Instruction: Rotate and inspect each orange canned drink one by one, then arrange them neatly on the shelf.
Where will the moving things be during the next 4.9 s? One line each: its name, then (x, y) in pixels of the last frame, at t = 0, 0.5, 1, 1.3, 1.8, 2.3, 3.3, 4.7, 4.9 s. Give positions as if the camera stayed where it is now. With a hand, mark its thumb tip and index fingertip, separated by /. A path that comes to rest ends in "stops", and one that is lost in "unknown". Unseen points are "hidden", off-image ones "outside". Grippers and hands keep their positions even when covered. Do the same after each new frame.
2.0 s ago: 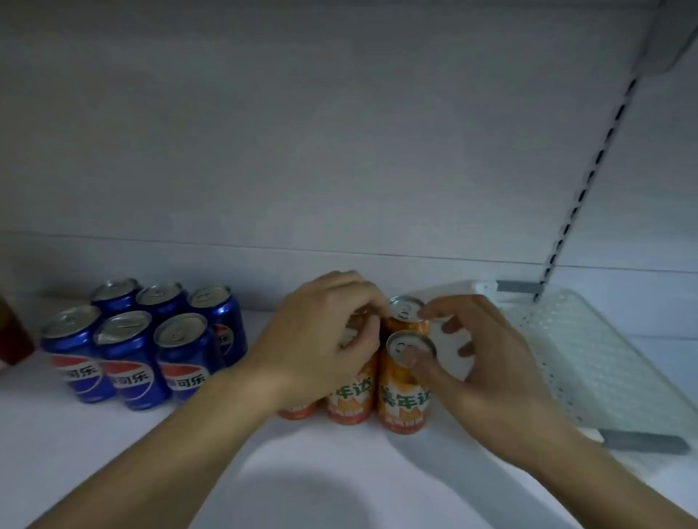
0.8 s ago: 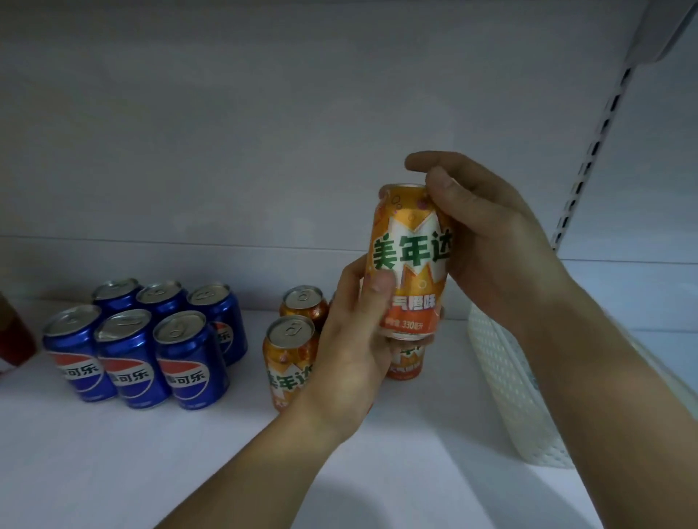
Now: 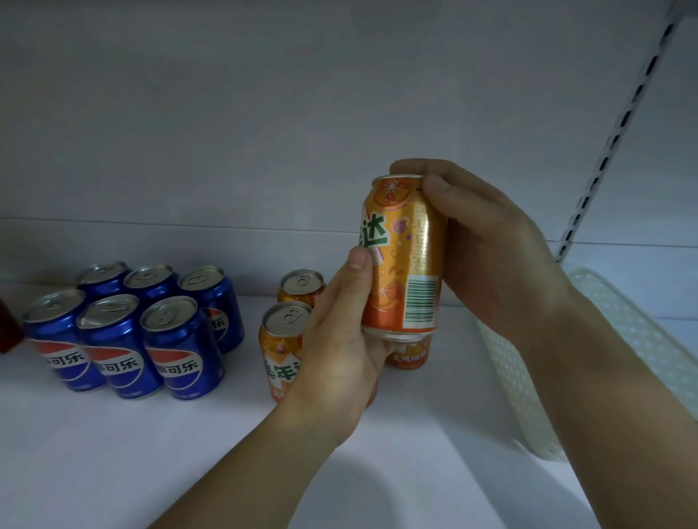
orange Mirinda can: (402, 257) (404, 268) (401, 270) (403, 275) (430, 282) (441, 289) (440, 264) (463, 222) (469, 211)
left hand: (370, 261)/(390, 246) (371, 259)/(396, 250) (384, 268)/(396, 251) (412, 265)/(402, 245) (385, 270)/(405, 253) (394, 272)/(412, 260) (472, 370)/(410, 239) (444, 314)/(383, 216) (432, 290)/(389, 216)
right hand: (427, 188)/(392, 177) (421, 188)/(392, 170) (423, 186)/(395, 185) (420, 196)/(394, 187) (450, 193)/(433, 194) (443, 188)/(432, 183) (480, 173)/(442, 198) (464, 204)/(472, 145) (420, 255)/(466, 129)

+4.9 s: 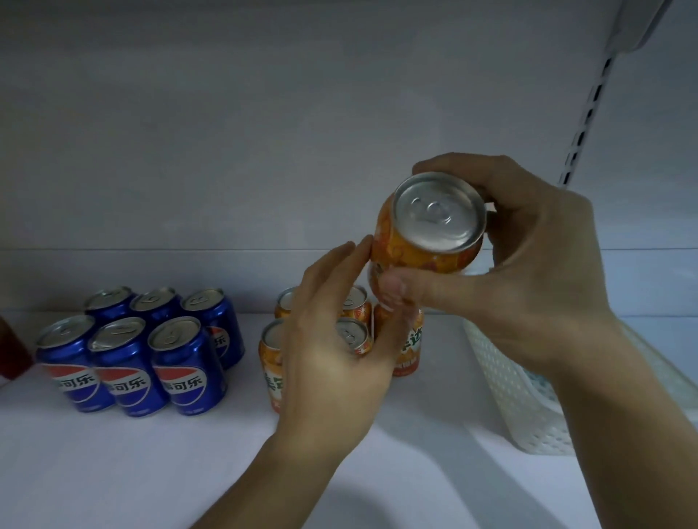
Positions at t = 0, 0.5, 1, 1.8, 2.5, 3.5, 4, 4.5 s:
orange Mirinda can: (423, 238) (377, 272) (408, 342) (395, 391) (387, 394) (404, 413) stops
orange Mirinda can: (405, 344) (405, 344) (405, 344) (405, 344) (405, 344) (412, 252) (386, 274) (387, 272)
left hand: (409, 301)/(369, 238) (402, 311)/(357, 242) (455, 366)/(421, 292) (359, 354)/(364, 328) (358, 345)/(363, 326) (399, 311)/(361, 229) (429, 332)/(357, 225) (436, 335)/(376, 266)
right hand: (389, 273)/(423, 168) (369, 316)/(385, 194) (391, 280)/(398, 253) (383, 352)/(400, 325) (371, 339)/(394, 307) (424, 195)/(437, 163) (428, 196)/(394, 190) (435, 200)/(417, 171)

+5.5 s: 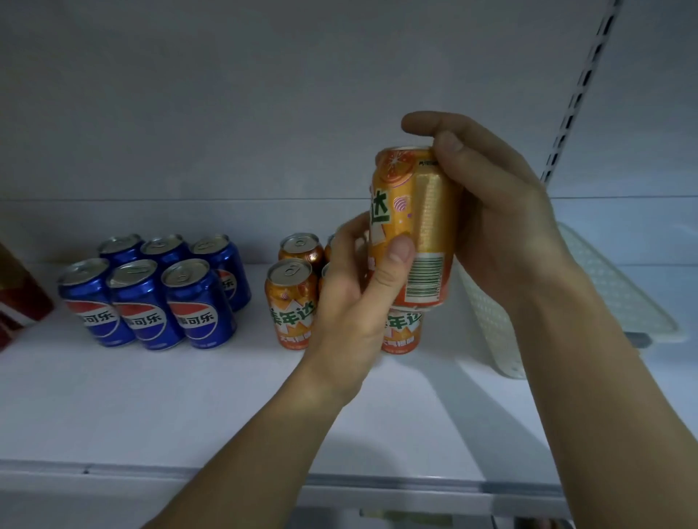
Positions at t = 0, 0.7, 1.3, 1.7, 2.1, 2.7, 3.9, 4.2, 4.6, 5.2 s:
orange Mirinda can: (413, 227) (397, 234) (402, 236) (396, 240) (392, 240) (392, 212) (397, 194) (387, 193) (389, 178) (397, 229)
left hand: (418, 236)/(396, 217) (370, 241)/(384, 229) (392, 230)/(387, 225) (381, 229)/(389, 230) (365, 236)/(390, 227) (405, 274)/(344, 206) (392, 248)/(354, 193) (397, 246)/(349, 184) (409, 214)/(367, 167) (367, 269)/(371, 265)
right hand: (432, 146)/(404, 134) (420, 172)/(393, 157) (407, 168)/(394, 152) (407, 162)/(391, 163) (412, 175)/(391, 160) (439, 154)/(424, 168) (362, 235)/(391, 134) (372, 210)/(380, 112) (374, 142)/(388, 103) (389, 203)/(396, 173)

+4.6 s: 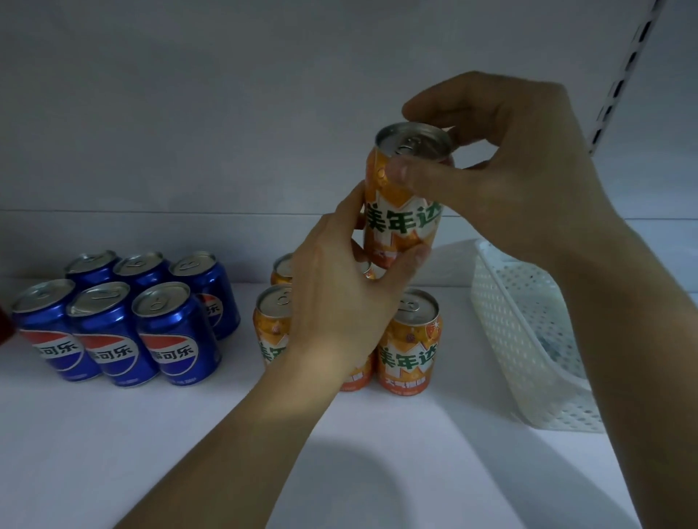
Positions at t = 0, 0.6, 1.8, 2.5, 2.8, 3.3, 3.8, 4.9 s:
orange Mirinda can: (405, 197) (409, 253) (401, 276) (406, 277) stops
orange Mirinda can: (359, 370) (359, 370) (359, 370) (342, 347) (333, 282) (368, 230) (400, 234) (408, 246)
left hand: (425, 239)/(375, 182) (373, 301)/(377, 294) (368, 305)/(374, 296) (295, 289)/(310, 285) (340, 322)/(295, 220) (416, 304)/(337, 213) (416, 265)/(365, 231) (363, 264)/(389, 250)
right hand: (389, 154)/(405, 108) (398, 223)/(407, 189) (392, 252)/(387, 235) (321, 334)/(338, 288) (325, 234)/(348, 179) (411, 166)/(387, 137) (445, 139)/(408, 145) (441, 151)/(393, 150)

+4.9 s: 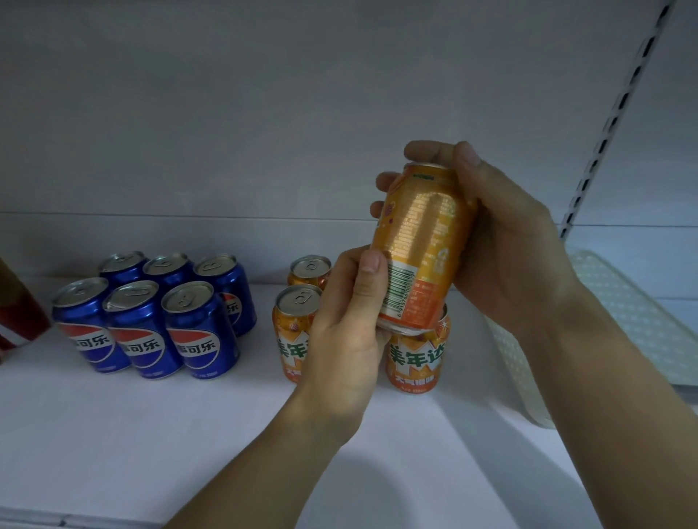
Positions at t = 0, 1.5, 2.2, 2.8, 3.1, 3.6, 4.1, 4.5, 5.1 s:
orange Mirinda can: (420, 249) (401, 263) (387, 240) (387, 225) (387, 257) (363, 249) (352, 268) (358, 288) (349, 326)
left hand: (377, 265)/(401, 253) (369, 248)/(395, 241) (419, 290)/(343, 208) (377, 266)/(328, 215) (417, 300)/(360, 228) (396, 292)/(338, 223) (402, 314)/(345, 249) (307, 274)/(314, 246) (313, 314)/(319, 300)
right hand: (451, 162)/(406, 160) (408, 190)/(392, 171) (450, 188)/(409, 191) (442, 169)/(412, 203) (385, 227)/(396, 133) (359, 271)/(354, 145) (334, 226)/(346, 172) (352, 252)/(358, 201) (335, 307)/(336, 257)

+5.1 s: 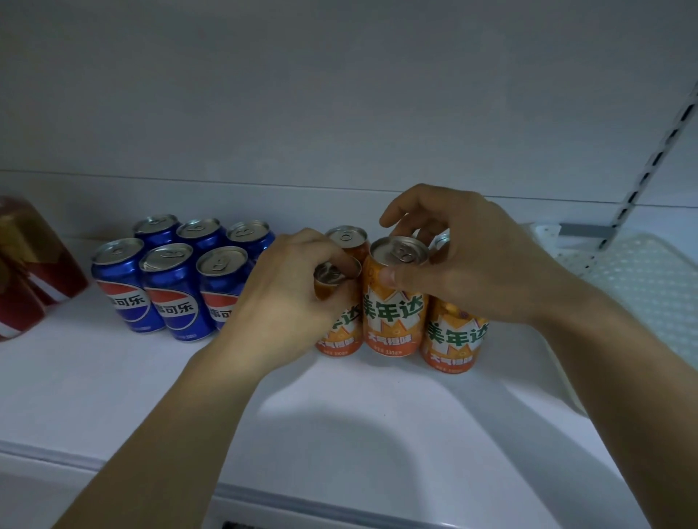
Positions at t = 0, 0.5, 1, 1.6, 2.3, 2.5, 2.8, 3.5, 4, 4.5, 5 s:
orange Mirinda can: (395, 297) (395, 309) (395, 312) (407, 340) stops
orange Mirinda can: (411, 282) (411, 282) (411, 282) (399, 245) (411, 172) (425, 191) (473, 186) (526, 197) (559, 194) (519, 210) (515, 227)
left hand: (351, 285)/(357, 271) (348, 285)/(357, 270) (354, 287)/(359, 272) (409, 280)/(391, 269) (460, 268)/(379, 170) (476, 274)/(399, 174) (506, 280)/(408, 168) (509, 267)/(456, 216) (500, 226)/(446, 203) (428, 231)/(448, 218) (429, 213)/(441, 210)
right hand: (378, 277)/(381, 224) (383, 297)/(380, 245) (381, 298)/(380, 249) (373, 240)/(379, 213) (410, 80)/(408, 44) (483, 106)/(439, 112) (493, 122)/(446, 128) (532, 132)/(476, 121) (520, 142)/(487, 117) (523, 145)/(474, 126) (505, 150)/(477, 133)

